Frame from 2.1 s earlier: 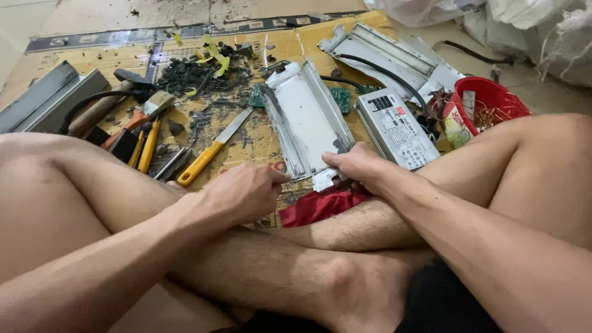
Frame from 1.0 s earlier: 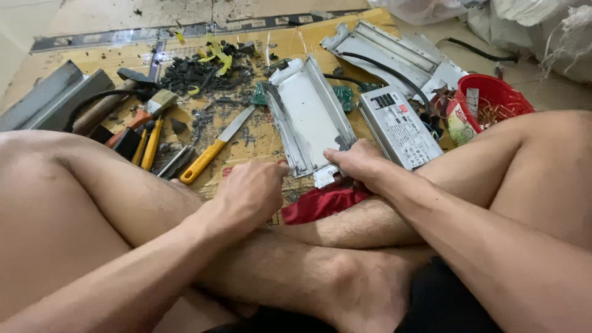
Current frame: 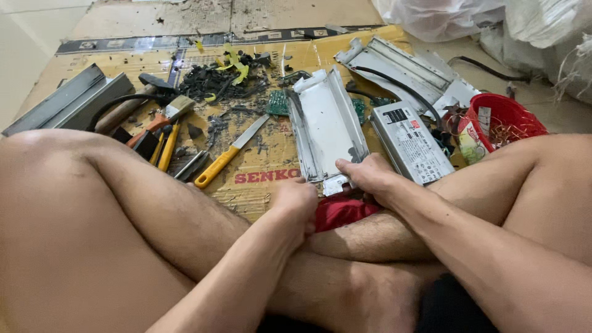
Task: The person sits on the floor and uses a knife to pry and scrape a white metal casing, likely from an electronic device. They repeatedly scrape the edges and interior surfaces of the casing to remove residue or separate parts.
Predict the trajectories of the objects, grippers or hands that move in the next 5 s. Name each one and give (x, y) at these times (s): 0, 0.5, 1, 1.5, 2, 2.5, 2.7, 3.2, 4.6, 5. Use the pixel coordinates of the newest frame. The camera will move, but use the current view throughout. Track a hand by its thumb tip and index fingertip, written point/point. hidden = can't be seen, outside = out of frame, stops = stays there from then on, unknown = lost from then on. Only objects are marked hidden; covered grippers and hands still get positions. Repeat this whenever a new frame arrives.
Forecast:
left hand: (306, 191)/(305, 187) (316, 193)/(306, 184) (296, 198)/(305, 204) (295, 201)/(301, 209) (291, 189)/(293, 198) (300, 189)/(303, 198) (297, 193)/(302, 204) (296, 190)/(302, 193) (299, 190)/(307, 191) (295, 186)/(304, 190)
right hand: (332, 168)/(354, 178) (335, 166)/(355, 176) (332, 170)/(355, 179) (332, 170)/(355, 178) (338, 156)/(345, 156) (342, 158)/(354, 158) (344, 161)/(353, 159) (348, 165)/(367, 171) stops

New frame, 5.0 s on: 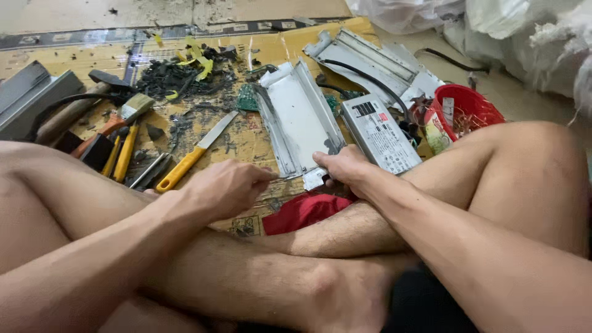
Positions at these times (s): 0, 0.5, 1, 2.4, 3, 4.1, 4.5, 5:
small metal prying tool: (279, 178) (279, 179) (277, 177) (275, 178) (287, 171) (282, 175) (285, 177) (276, 165)
left hand: (264, 185)/(274, 188) (268, 189)/(273, 193) (263, 195)/(268, 200) (264, 192)/(269, 191) (268, 180)/(279, 189) (260, 183)/(263, 193) (271, 185)/(275, 194) (269, 178)/(275, 191)

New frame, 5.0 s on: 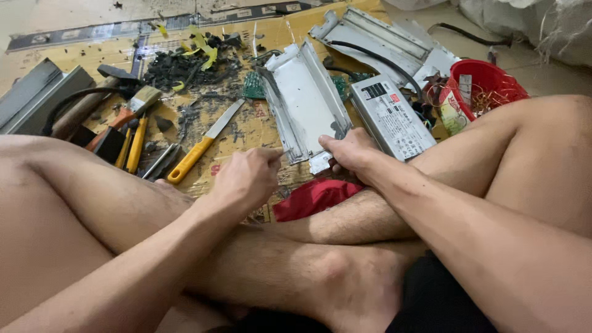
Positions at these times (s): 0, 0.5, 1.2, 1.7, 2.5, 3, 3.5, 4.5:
white metal casing: (303, 104) (303, 104) (306, 102) (301, 102) (295, 104) (293, 96) (302, 99) (304, 97)
small metal prying tool: (284, 152) (292, 163) (290, 163) hidden hidden (295, 158) stops
left hand: (278, 165)/(284, 178) (287, 178)/(292, 183) (275, 175)/(285, 179) (266, 177)/(273, 183) (274, 173)/(281, 180) (285, 165)/(291, 170) (277, 169)/(284, 170) (281, 166)/(286, 169)
right hand: (323, 141)/(337, 156) (323, 143)/(338, 160) (322, 143)/(340, 156) (313, 144)/(337, 159) (310, 139)/(319, 133) (321, 148)/(322, 136) (328, 150)/(332, 155) (325, 147)/(332, 153)

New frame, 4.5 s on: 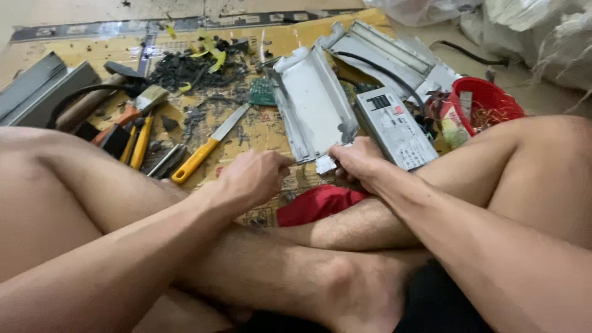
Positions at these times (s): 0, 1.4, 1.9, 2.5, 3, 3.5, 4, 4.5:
left hand: (287, 171)/(291, 175) (289, 165)/(296, 163) (291, 169)/(297, 165) (305, 180)/(309, 177) (296, 181)/(302, 180) (299, 180)/(304, 179) (291, 174)/(294, 174) (296, 172)/(300, 170)

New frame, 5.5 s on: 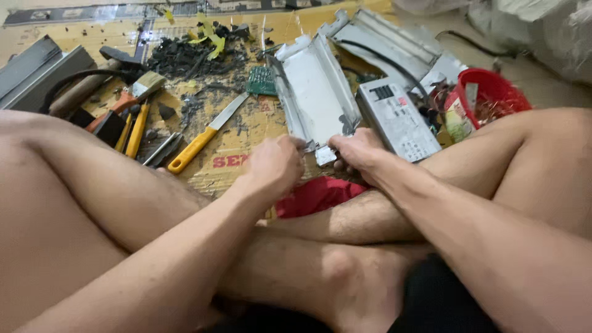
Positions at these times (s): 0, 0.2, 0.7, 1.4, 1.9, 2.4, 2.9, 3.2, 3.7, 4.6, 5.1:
white metal casing: (314, 95) (317, 95) (318, 95) (300, 108) stops
small metal prying tool: (307, 146) (310, 152) (316, 153) (288, 163) (287, 160) (289, 160) (290, 155) (290, 158) (288, 155) (277, 170) (278, 174)
left hand: (300, 162)/(310, 159) (313, 168)/(319, 168) (320, 162)/(326, 162) (299, 185)/(294, 184) (293, 176)/(289, 178) (295, 179)/(297, 179) (298, 178)/(295, 172) (300, 180)/(295, 173) (299, 173)/(295, 167) (286, 166)/(276, 164) (282, 165)/(285, 165)
right hand: (330, 146)/(337, 154) (333, 145)/(338, 151) (334, 146)/(341, 150) (320, 148)/(331, 171) (313, 155)/(324, 179) (313, 151)/(326, 172) (314, 152)/(324, 172) (314, 153)/(324, 173) (315, 153)/(323, 173) (315, 155)/(323, 174) (315, 153)/(325, 169)

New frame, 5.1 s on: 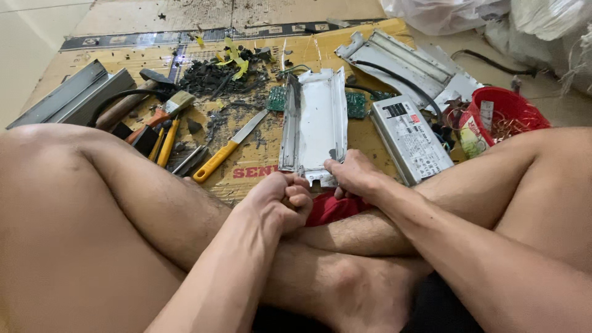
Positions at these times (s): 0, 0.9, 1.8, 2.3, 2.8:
small metal prying tool: (291, 186) (292, 181) (295, 175) stops
left hand: (296, 178)/(297, 178) (295, 176)/(294, 176) (294, 180)/(295, 179) (284, 187)/(294, 189) (281, 189)/(283, 192)

